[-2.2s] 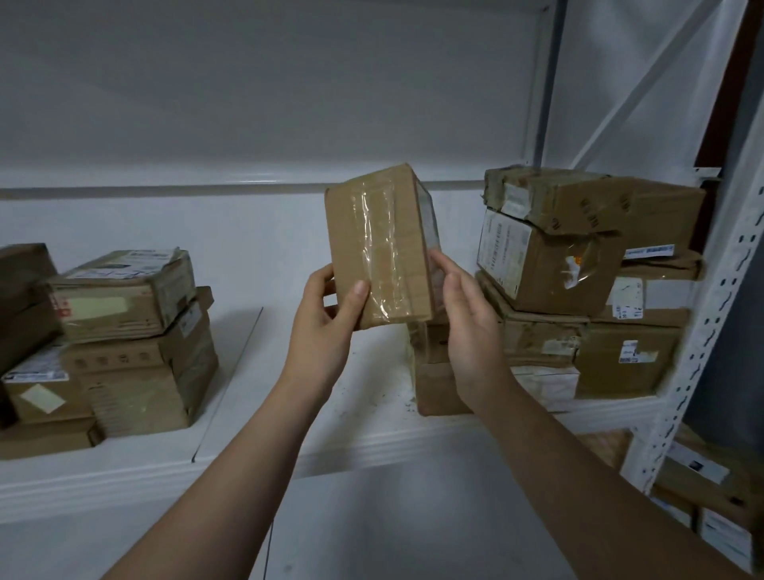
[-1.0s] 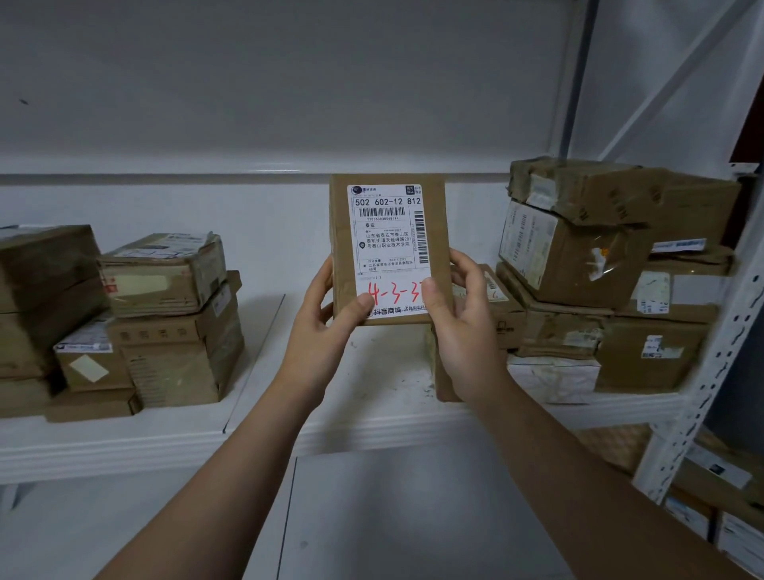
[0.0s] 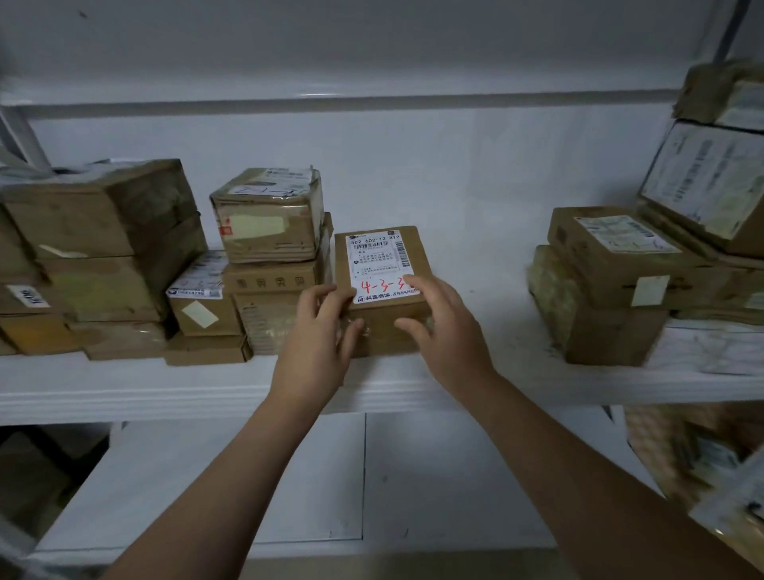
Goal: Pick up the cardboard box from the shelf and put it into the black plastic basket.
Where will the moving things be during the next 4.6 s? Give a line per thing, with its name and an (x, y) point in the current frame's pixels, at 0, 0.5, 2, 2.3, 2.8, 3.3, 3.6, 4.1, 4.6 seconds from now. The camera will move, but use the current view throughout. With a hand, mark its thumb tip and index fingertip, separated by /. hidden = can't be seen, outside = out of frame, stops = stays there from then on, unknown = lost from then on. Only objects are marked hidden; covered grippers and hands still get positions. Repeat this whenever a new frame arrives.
small cardboard box marked 4-3-37: (382, 285) (362, 303) (383, 320) stops
flat cardboard box marked 4-1-6: (621, 254) (621, 254) (594, 252) (600, 241) (589, 249) (564, 273) (553, 283) (524, 278) (387, 240)
left hand: (355, 320)/(352, 290) (326, 343)/(323, 316) (598, 301)/(628, 252) (612, 317)/(643, 270) (625, 300)/(582, 272) (591, 338)/(558, 299) (570, 350)/(547, 311) (565, 367)/(507, 308) (362, 311)/(330, 270)
right hand: (401, 316)/(406, 275) (374, 319)/(387, 283) (706, 306)/(709, 287) (730, 279)/(715, 283) (682, 302)/(683, 270) (660, 325)/(665, 292) (644, 338)/(647, 301) (600, 321)/(619, 298) (393, 291)/(408, 248)

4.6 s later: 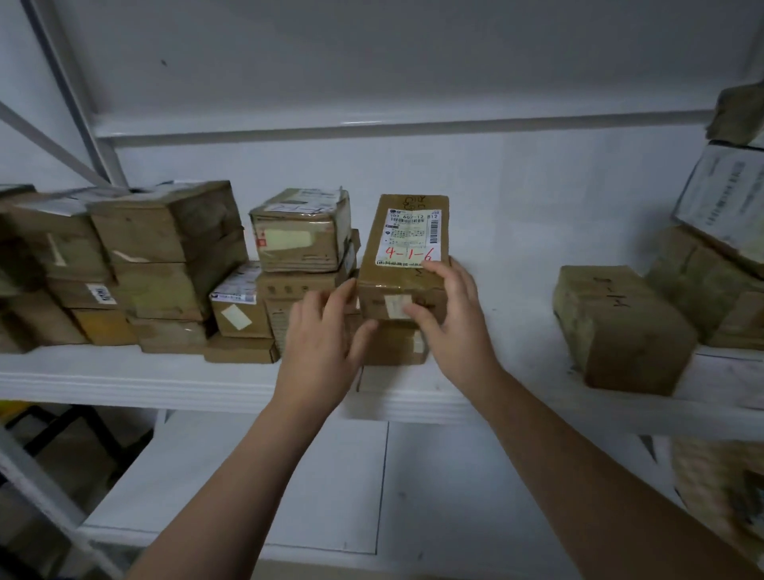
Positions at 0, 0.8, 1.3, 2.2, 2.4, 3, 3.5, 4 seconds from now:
flat cardboard box marked 4-1-6: (405, 255) (382, 273) stops
cardboard box with red tape and 070 label: (621, 326) (621, 326) (621, 326) (556, 329) (553, 299) (553, 290) (545, 320) (536, 339)
left hand: (375, 318)/(349, 280) (354, 332)/(361, 304) (573, 395)/(565, 339) (572, 325)/(530, 330) (536, 322)/(522, 326) (563, 358)/(479, 264) (500, 350)/(486, 291) (480, 328)/(489, 298)
right hand: (407, 302)/(422, 262) (422, 312)/(445, 282) (634, 376)/(653, 347) (631, 345)/(643, 318) (617, 328)/(603, 317) (665, 323)/(691, 296) (663, 390)/(666, 345) (647, 414)/(658, 333)

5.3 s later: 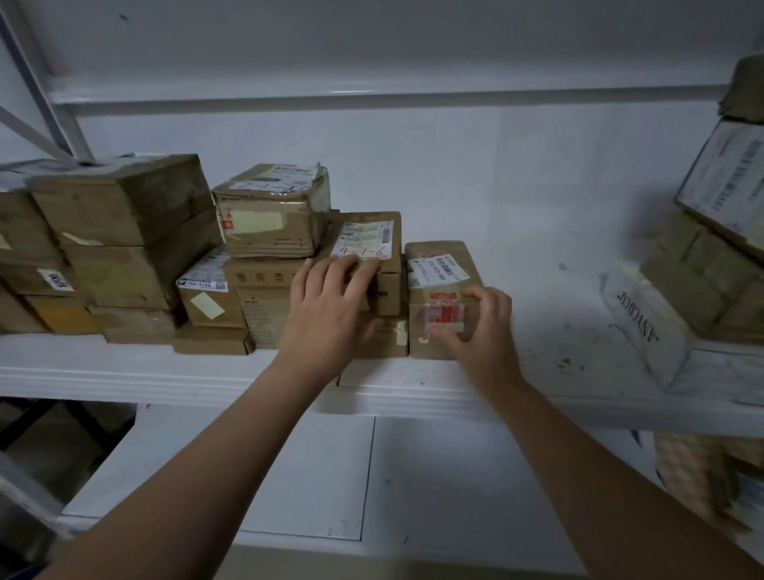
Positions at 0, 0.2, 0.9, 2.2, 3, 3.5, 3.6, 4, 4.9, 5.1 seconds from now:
long cardboard box marked 2-1-3: (745, 89) (745, 89) (745, 89) outside (551, 165) (438, 201) (434, 197) (507, 171) (439, 254) (436, 257)
left hand: (371, 321)/(366, 262) (395, 302)/(375, 263) (661, 232)/(650, 184) outside (434, 100)/(425, 129) (341, 172)/(330, 150) (337, 161)/(319, 133) (403, 269)/(382, 230) (376, 282)/(386, 265) (378, 268)/(384, 259)
right hand: (432, 329)/(462, 291) (447, 307)/(461, 289) outside outside outside/(727, 70) (529, 162)/(546, 136) (522, 164)/(542, 144) (539, 198)/(550, 206) (467, 257)/(466, 250) (457, 274)/(458, 261)

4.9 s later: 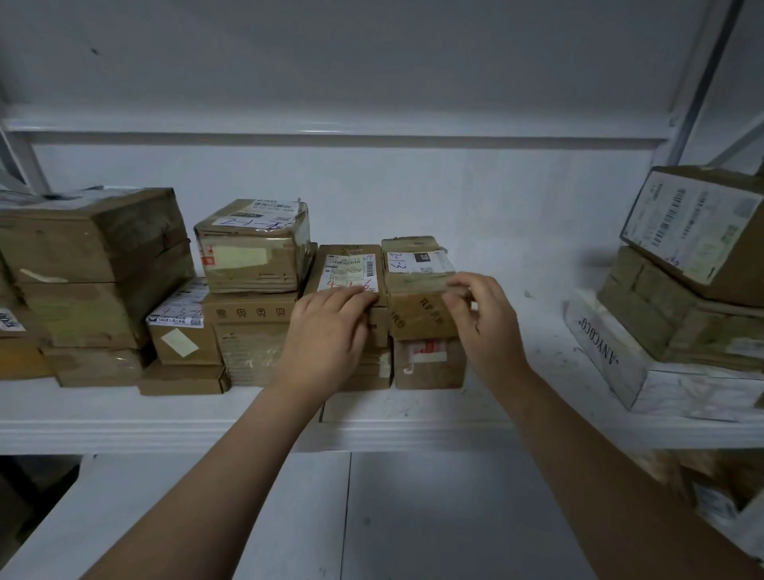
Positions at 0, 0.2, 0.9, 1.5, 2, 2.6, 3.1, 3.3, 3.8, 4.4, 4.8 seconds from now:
cardboard box with large white label and yellow note: (698, 230) (698, 230) (698, 230) (698, 229) (668, 178) (584, 194) (559, 248) (546, 272) (518, 385) outside hidden
left hand: (362, 316)/(370, 298) (365, 303)/(368, 292) (623, 288)/(611, 265) (683, 287)/(676, 266) (689, 200)/(650, 185) (569, 213)/(569, 178) (549, 282)/(540, 246) (536, 308)/(524, 270) (475, 445)/(466, 391) outside unknown
right hand: (448, 291)/(445, 283) (439, 306)/(438, 294) (730, 243)/outside (731, 216)/outside outside (722, 212)/(679, 216) (664, 275)/(655, 249) (655, 303)/(641, 277) (596, 452)/(591, 422) outside unknown

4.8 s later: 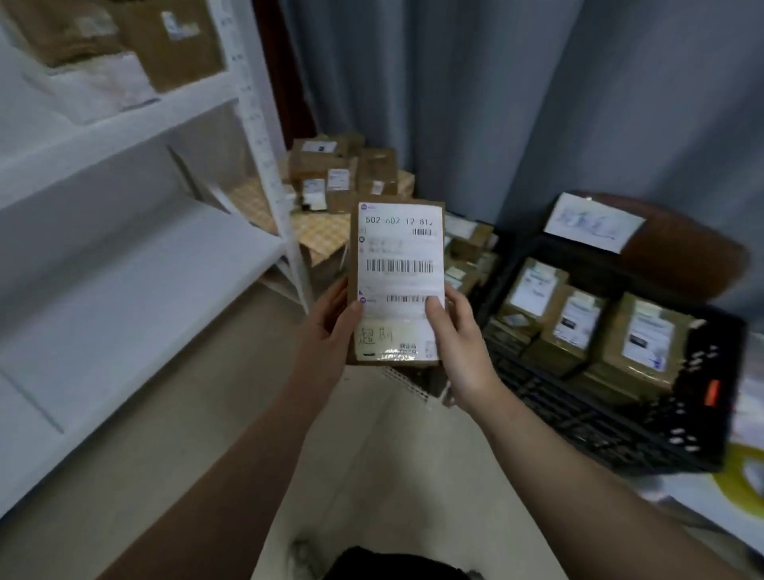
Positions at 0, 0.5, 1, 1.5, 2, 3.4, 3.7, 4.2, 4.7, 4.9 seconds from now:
cardboard box with large white label and yellow note: (398, 282) (630, 347) (592, 294) (559, 323) (537, 331) (520, 351) (520, 351) hidden hidden hidden
taped cardboard box marked 2-1-8: (66, 30) (66, 30) (66, 30) (66, 30) (66, 30) (66, 30) (66, 30) (66, 30) (51, 1) (52, 8)
left hand: (359, 303)/(356, 274) (609, 325)/(538, 290) (570, 274)/(544, 273) (500, 284)/(503, 294) (493, 316)/(481, 312) (477, 266)/(457, 248) (396, 188)/(371, 163) (124, 88)/(76, 56) (17, 5)/outside outside
right hand: (429, 295)/(434, 279) (683, 351)/(667, 331) (581, 328)/(623, 268) (576, 360)/(564, 317) (547, 365)/(541, 333) (540, 256)/(524, 253) (450, 172)/(437, 167) (177, 31)/(167, 12) outside (69, 6)/outside

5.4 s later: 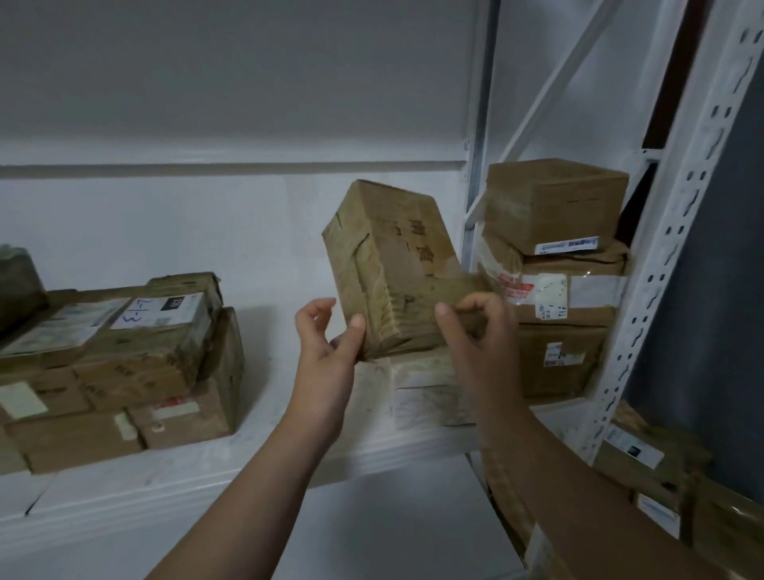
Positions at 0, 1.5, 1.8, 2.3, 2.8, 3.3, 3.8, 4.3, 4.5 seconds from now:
taped cardboard box marked 2-1-8: (400, 269) (339, 259) (280, 242) (101, 263) (109, 288) (89, 282) stops
white marbled box: (427, 392) (427, 392) (427, 392) (427, 392) (427, 392) (427, 392) (427, 392) (434, 373) (420, 385)
left hand: (361, 314)/(345, 293) (293, 288)/(278, 252) (270, 329)/(220, 258) (10, 320)/outside outside (106, 328)/(122, 294) (390, 412)/(384, 382) (427, 404)/(414, 373) (406, 433)/(400, 408)
right hand: (435, 310)/(448, 309) (366, 289)/(368, 266) (301, 275)/(317, 236) (49, 292)/(99, 232) (31, 319)/(89, 267) (180, 328)/(203, 308) (462, 412)/(466, 387) (474, 396)/(480, 390) (467, 404)/(470, 408)

